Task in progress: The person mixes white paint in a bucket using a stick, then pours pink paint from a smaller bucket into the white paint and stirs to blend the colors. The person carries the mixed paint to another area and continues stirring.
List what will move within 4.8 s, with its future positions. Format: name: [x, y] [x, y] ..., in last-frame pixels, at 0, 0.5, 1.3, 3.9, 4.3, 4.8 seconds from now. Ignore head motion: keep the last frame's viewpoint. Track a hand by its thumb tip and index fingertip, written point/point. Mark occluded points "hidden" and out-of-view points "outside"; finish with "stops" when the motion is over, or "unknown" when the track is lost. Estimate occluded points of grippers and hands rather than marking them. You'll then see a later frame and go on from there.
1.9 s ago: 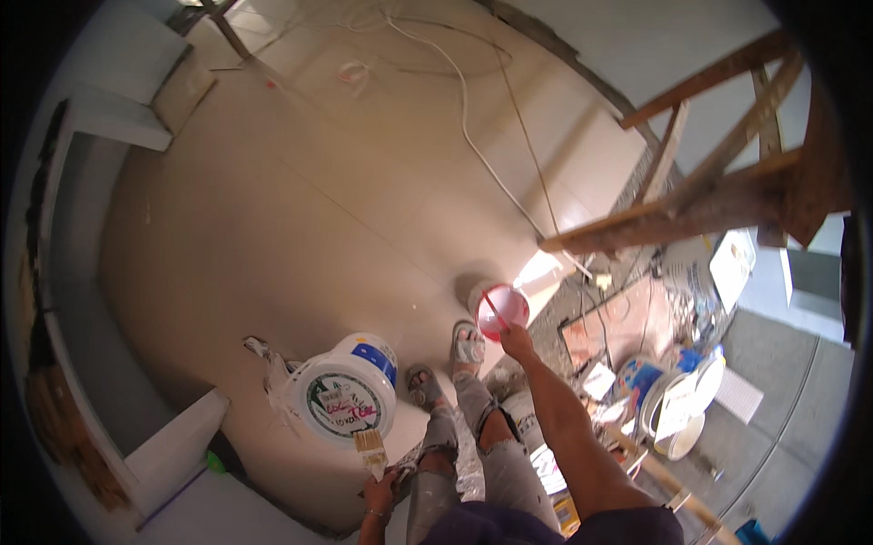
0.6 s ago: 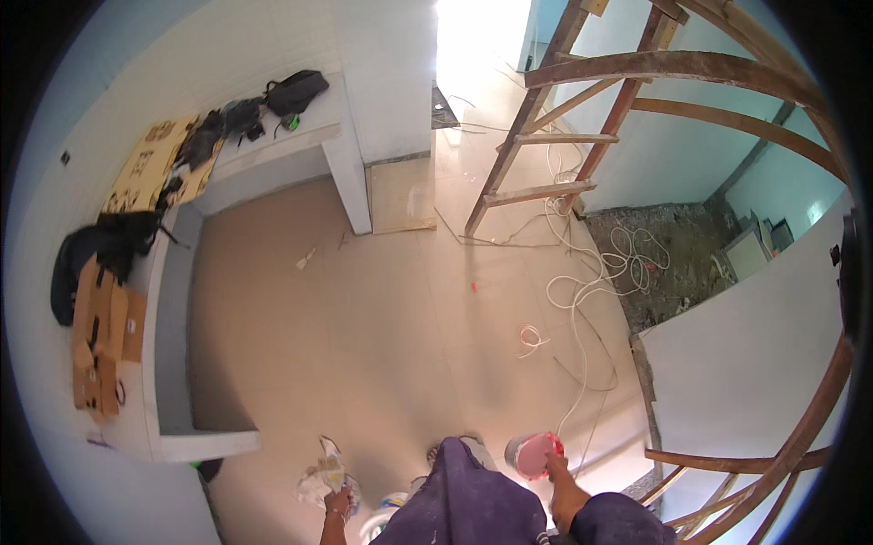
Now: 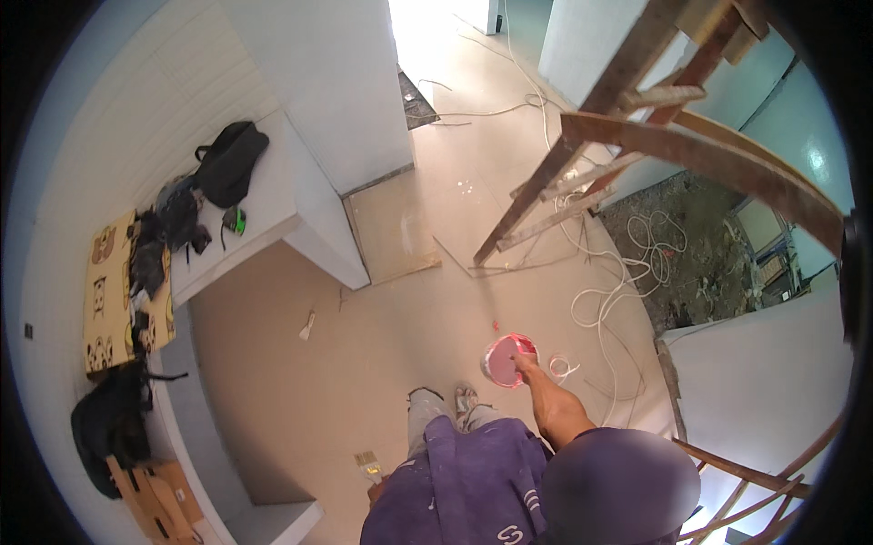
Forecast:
small red and white paint bucket: [509, 360] [453, 227] [505, 104] outside outside outside
paintbrush with white handle: [370, 467] [339, 353] [415, 88] [400, 2] outside outside
left hand: [386, 469]/[387, 476] [353, 344]/[350, 350] [423, 93]/[423, 100] [404, 1]/[404, 1] outside outside
right hand: [509, 357]/[514, 362] [462, 224]/[467, 230] [504, 100]/[506, 107] outside outside outside

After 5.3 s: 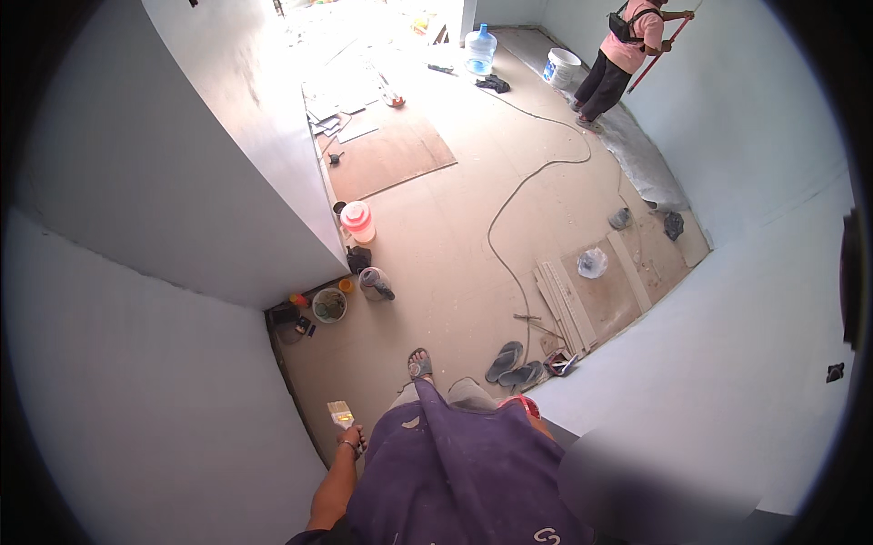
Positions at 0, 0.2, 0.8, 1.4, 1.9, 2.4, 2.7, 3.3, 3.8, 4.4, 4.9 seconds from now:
small red and white paint bucket: [520, 406] [528, 371] [521, 220] [502, 122] [476, 87] [453, 70] [424, 73] [368, 107] [345, 128] stops
paintbrush with white handle: [342, 416] [345, 303] [376, 250] [380, 94] [373, 120] [377, 98] [382, 102] [382, 124] stops
left hand: [361, 427]/[362, 429] [360, 320]/[361, 320] [389, 259]/[390, 262] [386, 102]/[388, 103] [387, 121]/[388, 122] [391, 94]/[390, 99] [391, 97]/[396, 102] [388, 116]/[392, 122] stops
right hand: [531, 421]/[531, 430] [529, 373]/[528, 382] [535, 222]/[534, 231] [512, 130]/[514, 133] [482, 90]/[484, 91] [458, 73]/[463, 78] [434, 74]/[439, 74] [376, 106]/[383, 109] [351, 127]/[357, 128] [353, 135]/[359, 136] [349, 135]/[352, 138]

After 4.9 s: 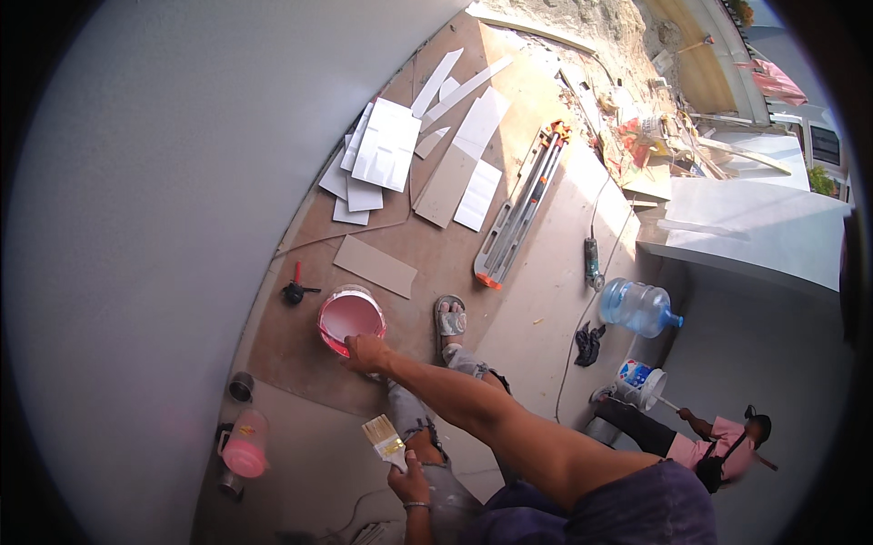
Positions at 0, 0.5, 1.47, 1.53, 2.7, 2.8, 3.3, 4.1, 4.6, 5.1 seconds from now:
small red and white paint bucket: [352, 320] [349, 301] [352, 312] stops
paintbrush with white handle: [386, 443] [417, 432] [406, 449] [405, 447] [476, 493] [481, 494] [536, 497] outside outside outside
left hand: [410, 451]/[414, 458] [445, 428]/[447, 431] [427, 454]/[432, 454] [426, 453]/[431, 453] [478, 488]/[488, 478] [486, 491]/[495, 483] [535, 493]/[540, 486] outside outside outside
right hand: [344, 359]/[354, 348] [358, 349]/[357, 342] [387, 358]/[376, 334] [389, 357]/[376, 332] [466, 280]/[470, 270] [472, 291]/[475, 287] [434, 490]/[438, 482] [309, 516]/[309, 510] [326, 538]/[322, 533] [358, 525]/[351, 517]

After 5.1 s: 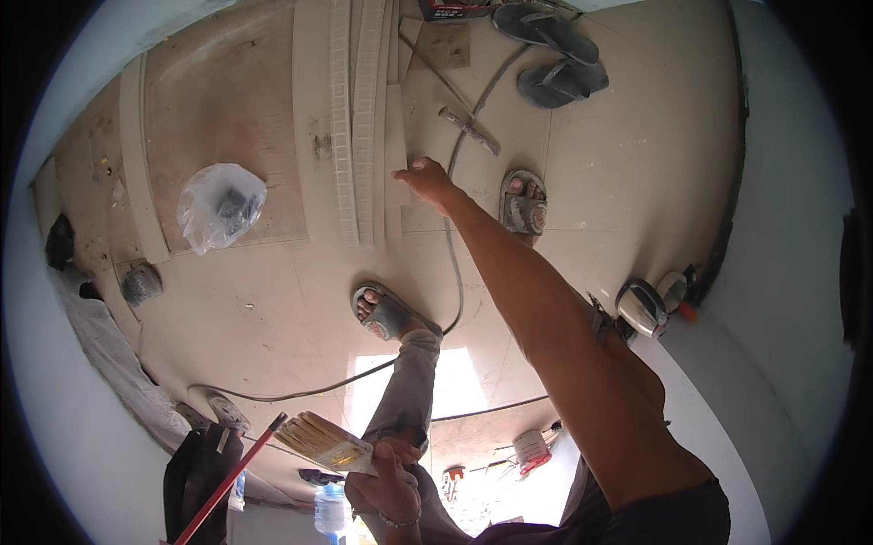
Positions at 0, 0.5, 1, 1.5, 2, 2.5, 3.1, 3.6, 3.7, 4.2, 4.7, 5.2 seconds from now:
paintbrush with white handle: [331, 447] [324, 401] [322, 379] [302, 396] [322, 416] [325, 418] [334, 416] [318, 421] [320, 424] [329, 424] [335, 433] [372, 422]
long narrow tile strip: [368, 116] [374, 110] [361, 85] [335, 89] [329, 119] [329, 119] [329, 119] [329, 119] [329, 119] [334, 117] [337, 113] [351, 117]
short beige tile offcut: [397, 157] [362, 148] [364, 157] [366, 165] [368, 174] [383, 163] hidden hidden hidden hidden hidden hidden
long wide beige tile plank: hidden [426, 100] [426, 100] [426, 100] [426, 100] [426, 100] [349, 122] [352, 111] stops
left hand: [372, 441]/[391, 457] [376, 405]/[385, 430] [367, 385]/[376, 409] [351, 401]/[365, 417] [368, 418]/[380, 431] [369, 424]/[383, 435] [367, 422]/[379, 431] [351, 426]/[368, 440] [350, 428]/[366, 438] [350, 432]/[371, 437] [355, 437]/[381, 441] [404, 419]/[427, 426]
right hand: [397, 173]/[413, 169] [364, 185]/[374, 179] [336, 193]/[347, 180] [324, 198]/[341, 177] [385, 182]/[388, 175] [393, 163]/[410, 156] [376, 155]/[386, 155] [356, 146]/[381, 138] [335, 157]/[360, 139] [332, 158]/[370, 142] [328, 147]/[347, 143] [373, 147]/[403, 108]

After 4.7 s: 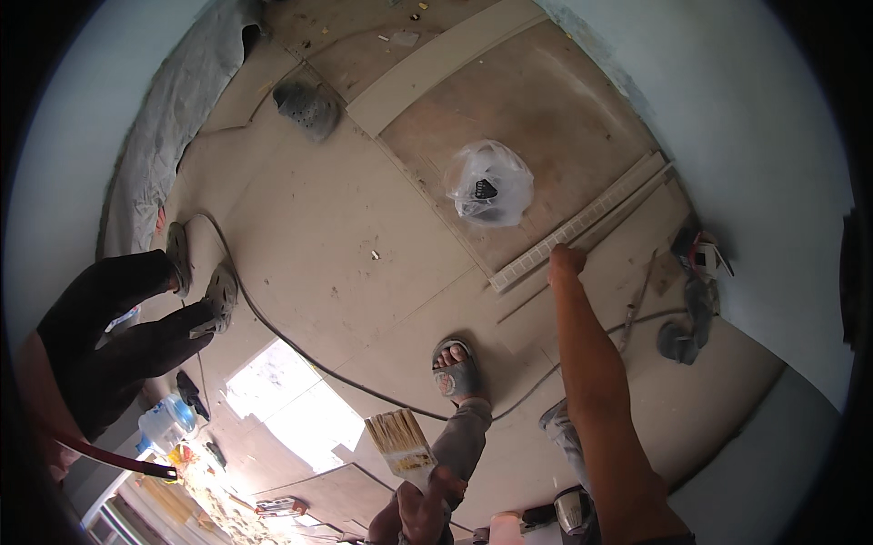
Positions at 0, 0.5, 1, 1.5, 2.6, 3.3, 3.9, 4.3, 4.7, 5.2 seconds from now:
paintbrush with white handle: [405, 448] [444, 462] [603, 544] outside outside outside outside outside stops
long narrow tile strip: [589, 237] [668, 303] [734, 516] hidden outside outside outside outside stops
left hand: [441, 469]/[452, 484] [479, 478]/[484, 493] [671, 540]/[647, 522] unknown
right hand: [557, 243]/[562, 252] [652, 321]/[673, 320] outside/[730, 525] unknown

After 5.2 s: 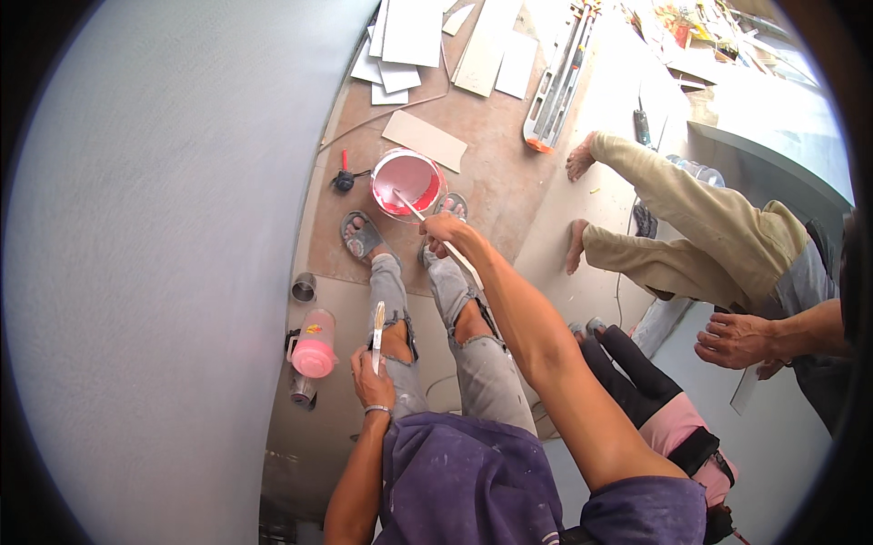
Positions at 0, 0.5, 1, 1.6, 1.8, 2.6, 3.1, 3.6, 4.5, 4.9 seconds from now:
paintbrush with white handle: [378, 335] [375, 334] [372, 335] [365, 332] [362, 330] [339, 306] [342, 301] [348, 300] [348, 311] [351, 312]
long narrow tile strip: [443, 243] [442, 223] [447, 235] [431, 233] [436, 225] [417, 240] [433, 251] [427, 244] [422, 247] [437, 247]
left hand: [383, 361]/[373, 354] [378, 360]/[372, 355] [379, 361]/[372, 357] [370, 360]/[364, 355] [366, 357]/[360, 350] [336, 335]/[331, 322] [338, 332]/[334, 319] [343, 332]/[339, 324] [346, 341]/[342, 334] [351, 342]/[346, 337]
right hand: [421, 228]/[425, 233] [425, 218]/[424, 211] [433, 231]/[440, 222] [413, 226]/[411, 216] [420, 221]/[424, 206] [407, 229]/[401, 220] [427, 243]/[431, 230] [414, 228]/[410, 220] [409, 236]/[405, 222] [425, 234]/[436, 217]

